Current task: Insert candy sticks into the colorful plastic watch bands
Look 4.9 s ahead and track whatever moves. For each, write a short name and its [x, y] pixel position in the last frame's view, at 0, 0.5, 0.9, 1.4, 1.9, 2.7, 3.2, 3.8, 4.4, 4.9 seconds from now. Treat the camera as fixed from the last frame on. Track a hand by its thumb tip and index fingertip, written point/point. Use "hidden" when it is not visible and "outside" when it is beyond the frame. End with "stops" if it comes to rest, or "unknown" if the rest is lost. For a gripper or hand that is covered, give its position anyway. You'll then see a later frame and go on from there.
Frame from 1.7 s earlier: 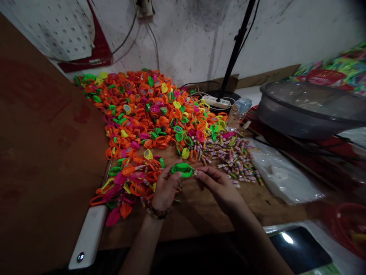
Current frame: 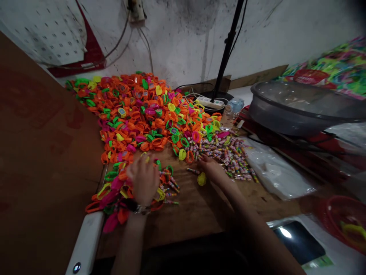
green watch band: [150, 180] [138, 168] stops
wrapped candy stick: [160, 182] [149, 173] stops
yellow watch band: [182, 154] [182, 164] [182, 173] [184, 177] [185, 184] [169, 184] [161, 185] stops
wrapped candy stick: hidden [199, 158] [192, 168] [188, 178] [187, 185] hidden hidden hidden hidden hidden
yellow watch band: [201, 179] [201, 179] [201, 179] [201, 179] [201, 179] [201, 179] [203, 172] [196, 176] [192, 187] [168, 211]
wrapped candy stick: [193, 171] [193, 171] [193, 171] [193, 171] [193, 171] [193, 171] [211, 165] [205, 177] [193, 189] [175, 196]
right hand: [203, 165]/[198, 163] [200, 162]/[197, 158] [196, 169]/[189, 168] [189, 179]/[190, 177] [187, 186]/[184, 184] [197, 170]/[192, 166] [212, 162]/[212, 157] [205, 179]/[203, 173] [194, 191]/[189, 189] [182, 194]/[177, 192]

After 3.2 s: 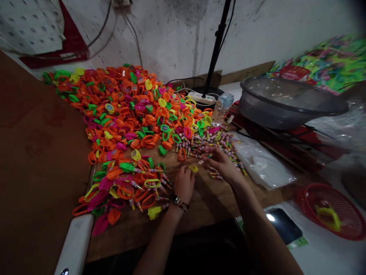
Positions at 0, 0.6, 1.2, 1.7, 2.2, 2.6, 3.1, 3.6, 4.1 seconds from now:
yellow watch band: [194, 169] [185, 175] [181, 185] [157, 210] [155, 212] stops
wrapped candy stick: [201, 162] [193, 175] [181, 188] [163, 195] [165, 203] stops
green watch band: [162, 150] [162, 150] [162, 150] [162, 150] [162, 150] [165, 152] [162, 169] [155, 181] [153, 195]
wrapped candy stick: hidden hidden hidden hidden hidden hidden [176, 174] [168, 181] [166, 193]
left hand: [194, 174]/[194, 173] [186, 179]/[187, 165] [173, 192]/[184, 178] [151, 202]/[163, 187] [160, 167]/[162, 160] [170, 140]/[168, 140] [168, 175]/[161, 163] [166, 186]/[162, 173] [164, 198]/[162, 186]
right hand: [202, 159]/[202, 153] [195, 176]/[193, 170] [185, 188]/[180, 187] [174, 192]/[169, 190] [218, 178]/[212, 175] [212, 174]/[210, 174] [184, 181]/[177, 165] [171, 182]/[165, 181] [166, 196]/[162, 196]

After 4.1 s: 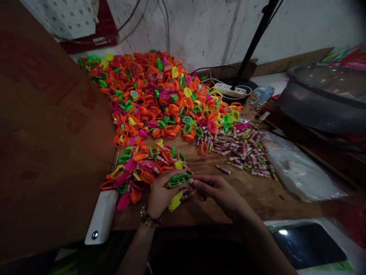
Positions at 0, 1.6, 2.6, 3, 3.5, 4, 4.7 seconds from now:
orange watch band: [203, 149] [203, 149] [208, 158] [200, 165] [185, 179] hidden hidden
wrapped candy stick: [223, 170] [223, 170] [219, 159] [208, 166] [187, 178] hidden hidden
left hand: [187, 185]/[184, 173] [160, 168]/[158, 156] [213, 166]/[210, 155] [203, 170]/[203, 158] [180, 185]/[186, 179] [171, 181]/[171, 172] [199, 131]/[194, 133]
right hand: [192, 183]/[185, 183] [256, 148]/[250, 146] [223, 161]/[216, 156] [211, 168]/[209, 166] [186, 179]/[182, 184] [191, 172]/[187, 173] [213, 152]/[213, 152]

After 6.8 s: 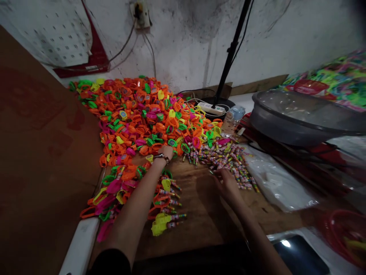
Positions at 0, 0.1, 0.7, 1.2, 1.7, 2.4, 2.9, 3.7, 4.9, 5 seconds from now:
green watch band: [173, 150] [175, 152] [174, 188] [174, 193] [175, 201] hidden hidden hidden hidden hidden
wrapped candy stick: [212, 173] [211, 170] [183, 188] [185, 192] [183, 203] hidden hidden hidden hidden hidden
green watch band: hidden hidden [186, 148] [186, 148] [186, 148] [186, 148] [186, 146] hidden [186, 193] [180, 196]
wrapped candy stick: hidden hidden hidden hidden hidden hidden hidden [216, 171] [190, 193] [184, 199]
left hand: [182, 147]/[179, 146] [181, 154]/[175, 154] [175, 191]/[180, 181] [168, 196]/[179, 185] [166, 203]/[179, 193] [154, 185]/[159, 168] [190, 146]/[186, 141] unknown
right hand: [213, 175]/[213, 174] [209, 173]/[209, 168] [184, 190]/[183, 186] [182, 195]/[182, 190] [179, 205]/[175, 198] [203, 170]/[197, 162] [200, 165]/[197, 160] [217, 173]/[216, 170] [191, 194]/[189, 184] [185, 201]/[179, 195]

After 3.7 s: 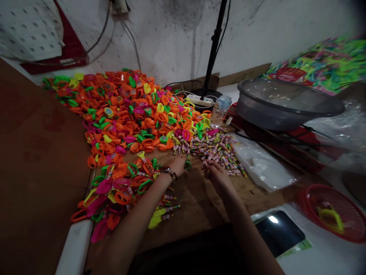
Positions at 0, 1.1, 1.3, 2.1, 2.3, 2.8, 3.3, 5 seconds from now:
wrapped candy stick: [205, 163] [180, 186] [175, 193] hidden hidden hidden hidden hidden
right hand: [206, 165]/[205, 162] [181, 187]/[179, 178] [176, 194]/[170, 189] [169, 220]/[160, 216] [168, 228]/[158, 226] [156, 261]/[156, 273] [153, 257]/[150, 264] [197, 165]/[195, 163]

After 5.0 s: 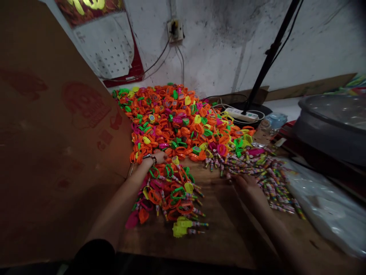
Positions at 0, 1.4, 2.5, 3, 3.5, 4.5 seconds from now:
wrapped candy stick: [230, 177] [198, 187] hidden hidden hidden hidden
orange watch band: hidden hidden hidden hidden [162, 152] [199, 185]
wrapped candy stick: hidden hidden hidden [226, 174] [233, 184] [210, 190]
left hand: [172, 148]/[170, 146] [192, 190]/[192, 176] [154, 177]/[151, 168] unknown
right hand: [234, 180]/[230, 177] [199, 189]/[200, 186] [227, 180]/[222, 172] [232, 183]/[222, 178] [231, 184]/[232, 182] [211, 192]/[209, 186]

